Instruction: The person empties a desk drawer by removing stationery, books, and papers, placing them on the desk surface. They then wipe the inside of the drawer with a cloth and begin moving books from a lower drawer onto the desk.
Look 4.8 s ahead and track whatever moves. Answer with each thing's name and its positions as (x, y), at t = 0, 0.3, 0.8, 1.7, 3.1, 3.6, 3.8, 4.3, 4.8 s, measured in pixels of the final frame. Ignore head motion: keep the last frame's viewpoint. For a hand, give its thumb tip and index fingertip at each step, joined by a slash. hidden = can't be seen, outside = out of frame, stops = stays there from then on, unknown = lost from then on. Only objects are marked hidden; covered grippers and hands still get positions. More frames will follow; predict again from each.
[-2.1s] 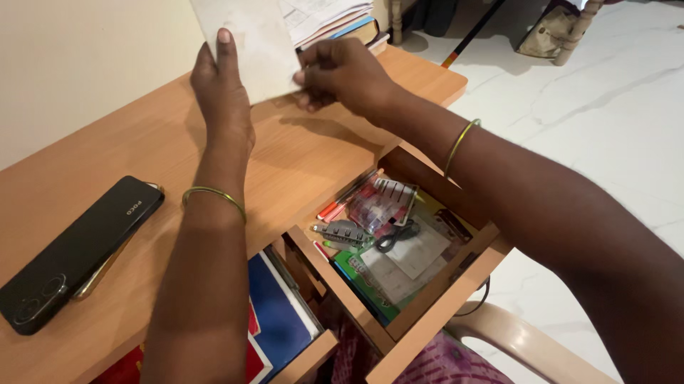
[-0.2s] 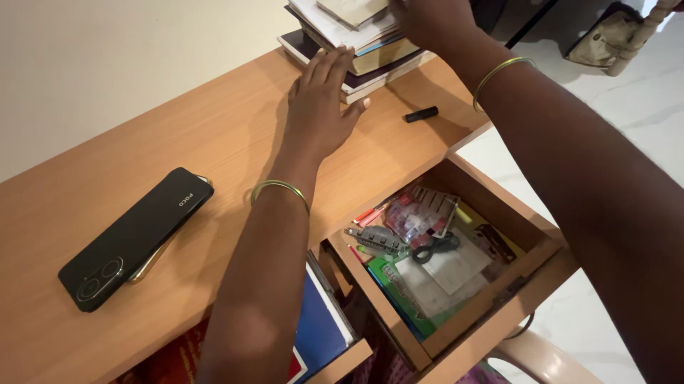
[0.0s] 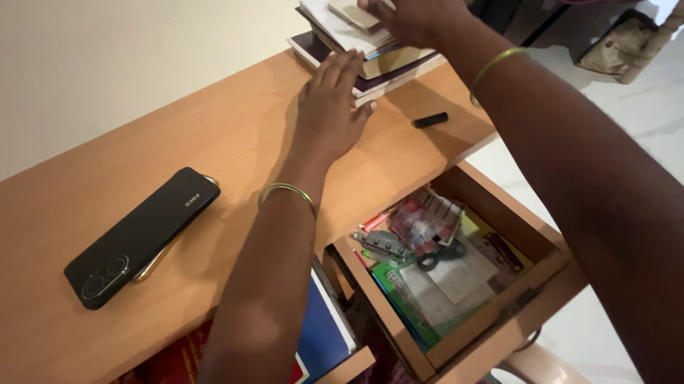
pink and clear plastic packet: (420, 222) (420, 222) (420, 222) (406, 226) (388, 124) (405, 94) (400, 78) (395, 78) (390, 78)
left hand: (373, 105)/(358, 52) (368, 104)/(359, 51) (371, 100)/(373, 46) (373, 97)/(384, 75) (368, 71)/(370, 60) (401, 91)/(395, 79) (395, 75)/(391, 69) (388, 69)/(384, 69) (383, 70)/(377, 66)
right hand: (368, 7)/(380, 2) (351, 18)/(366, 12) (416, 13)/(419, 33) (431, 235)/(371, 213) (425, 127)/(413, 111) (425, 100)/(440, 48) (418, 103)/(427, 69) (415, 98)/(417, 96) (409, 104)/(412, 99)

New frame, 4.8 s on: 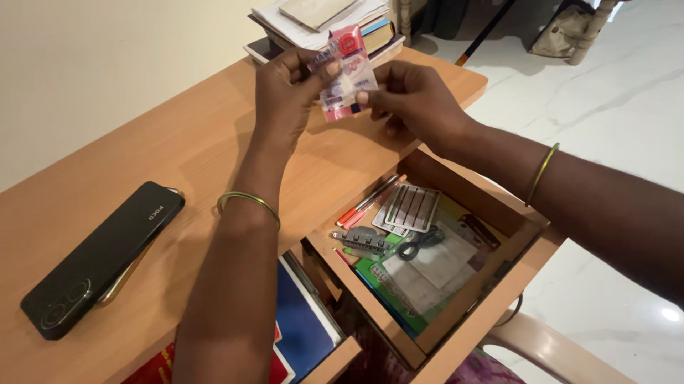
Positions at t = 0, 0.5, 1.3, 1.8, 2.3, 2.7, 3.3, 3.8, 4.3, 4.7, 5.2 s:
pink and clear plastic packet: (344, 73) (322, 57) (284, 104) (282, 110) stops
blue-grey metal bracket: (361, 242) (361, 242) (361, 242) (361, 242) (359, 245) (357, 249) (348, 118) (301, 122) (287, 130) stops
grey perforated metal strip: hidden hidden hidden hidden hidden (367, 244) (362, 108) (355, 113) (342, 117) stops
bunch of printed cards: (409, 208) (409, 208) (409, 208) (409, 208) (409, 208) (409, 208) (409, 208) (409, 208) (409, 208) (395, 220) (376, 171)
left hand: (337, 65)/(331, 63) (294, 57)/(288, 55) (281, 103)/(286, 100) (293, 98)/(296, 99) (298, 98)/(299, 96) (296, 98)/(299, 95) (343, 98)/(338, 87) (302, 92)/(295, 86) (283, 86)/(280, 78) stops
right hand: (365, 95)/(368, 90) (388, 66)/(386, 65) (383, 88)/(373, 82) (364, 244)/(357, 237) (382, 248)/(372, 239) (376, 247)/(362, 251) (361, 110)/(354, 89) (367, 108)/(364, 87) (351, 159)/(345, 169) (379, 231)/(357, 209) (387, 212)/(371, 209)

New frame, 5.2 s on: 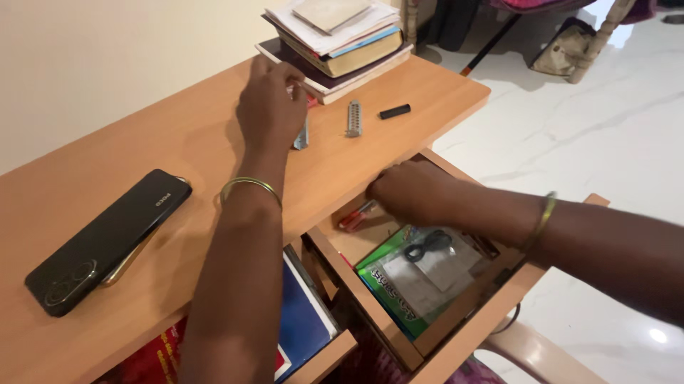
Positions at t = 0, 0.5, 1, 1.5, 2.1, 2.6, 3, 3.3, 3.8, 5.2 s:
bunch of printed cards: (389, 178) (373, 96) (353, 64) (274, 87) (242, 101) stops
pair of orange and pink pens: (358, 215) (358, 215) (358, 215) (358, 215) (355, 216) (372, 228) (364, 220) (376, 204) (372, 88) (325, 73)
left hand: (300, 86)/(298, 80) (327, 61)/(335, 82) (330, 85)/(330, 72) (268, 92)/(253, 79) (289, 91)/(282, 71) (295, 91)/(288, 71) (298, 95)/(291, 75) (309, 84)/(302, 65) (293, 40)/(307, 33) (318, 48)/(331, 42)
right hand: (392, 214)/(376, 211) (390, 78)/(393, 81) (406, 59)/(409, 59) (378, 94)/(382, 79) (378, 209)/(359, 205) (383, 231)/(368, 205) (387, 218)/(367, 210) (386, 208)/(382, 212) (374, 93)/(362, 93) (361, 92)/(351, 82)

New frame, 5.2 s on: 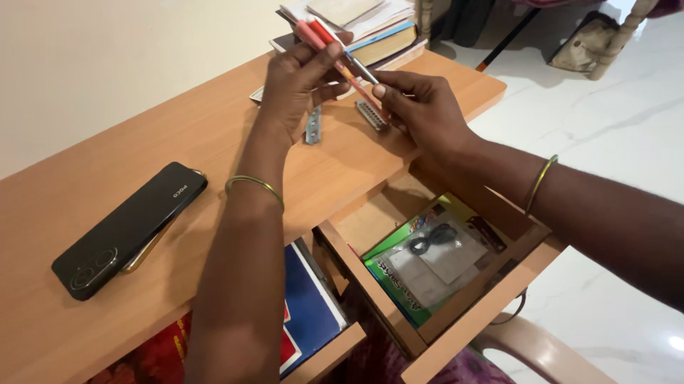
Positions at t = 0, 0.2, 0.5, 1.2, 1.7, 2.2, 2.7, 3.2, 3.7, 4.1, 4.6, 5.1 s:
pair of orange and pink pens: (347, 67) (353, 68) (359, 69) (358, 55) (357, 56) (354, 59) (364, 61) (359, 56) (361, 56) (363, 52) (276, 79) (261, 130)
left hand: (337, 45)/(348, 39) (346, 53)/(356, 48) (352, 63)/(360, 56) (350, 48)/(360, 33) (302, 19)/(329, 18) (323, 28)/(330, 13) (331, 34)/(349, 18) (344, 34)/(350, 42) (340, 34)/(358, 28) (367, 55)/(379, 53) (276, 69)/(276, 78) (246, 105)/(227, 113)
right hand: (378, 89)/(367, 79) (380, 87)/(368, 73) (378, 91)/(380, 77) (382, 87)/(372, 83) (384, 84)/(374, 82) (389, 76)/(379, 81) (396, 71)/(382, 93) (392, 76)/(380, 71) (397, 67)/(397, 96) (393, 69)/(387, 90) (409, 53)/(398, 66) (403, 63)/(394, 74)

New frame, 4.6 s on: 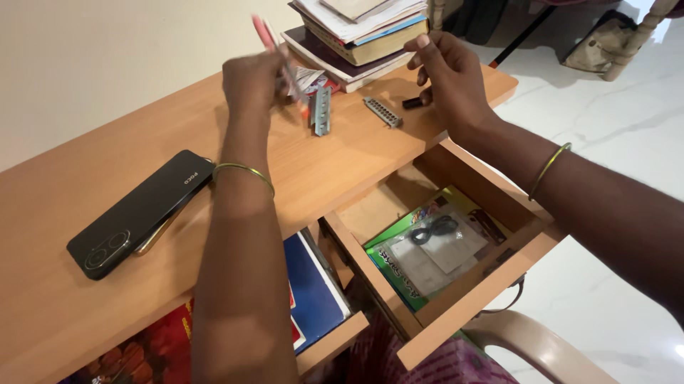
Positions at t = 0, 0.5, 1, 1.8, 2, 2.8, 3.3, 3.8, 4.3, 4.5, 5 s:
pair of orange and pink pens: (282, 66) (267, 119) (261, 111) (249, 94) stops
clear bag with black cable: (435, 247) (435, 247) (435, 247) (383, 199) (367, 68) (282, 62) (313, 82) stops
small tube with green cap: hidden hidden hidden hidden hidden hidden hidden hidden (350, 157) (341, 141) (341, 141)
left hand: (282, 57)/(283, 66) (251, 93)/(233, 101) (273, 48)/(270, 37) (308, 44)/(312, 38) (308, 26)/(321, 34) (268, 55)/(258, 60) (285, 63)/(280, 51) (290, 64)/(288, 57) stops
right hand: (420, 40)/(408, 55) (413, 51)/(404, 62) (429, 216)/(401, 222) (400, 178)/(398, 182) (393, 73)/(387, 71) (395, 201)/(383, 213) (422, 240)/(407, 227) (377, 223)/(367, 217) (374, 155)/(359, 147) (374, 163)/(360, 165) (427, 251)/(407, 238)

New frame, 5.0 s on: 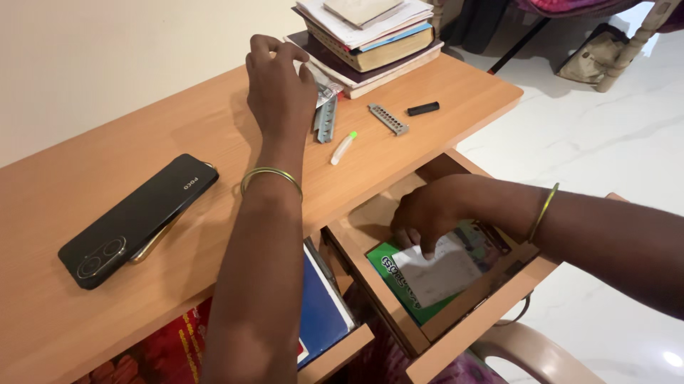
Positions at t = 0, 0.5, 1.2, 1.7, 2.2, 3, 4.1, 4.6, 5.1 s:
white handwritten paper slip: (437, 269) (448, 270) (380, 192) (423, 55) (405, 70) hidden hidden hidden hidden
green illustrated booklet: (439, 262) (439, 262) (439, 262) (439, 262) (439, 262) (439, 262) (441, 233) (391, 47) (276, 35)
left hand: (304, 70)/(302, 62) (304, 70)/(304, 64) (305, 76)/(304, 68) (336, 41)/(335, 47) (368, 60)/(373, 55) (280, 61)/(239, 33) (294, 48)/(285, 31) (335, 33)/(343, 58) (245, 47)/(250, 61)
right hand: (431, 259)/(410, 245) (445, 274)/(412, 257) (398, 145)/(396, 139) (442, 38)/(436, 27) (438, 45)/(422, 43) (418, 168)/(401, 182) (447, 195)/(430, 200) (427, 41)/(419, 29) (418, 58)/(411, 66)

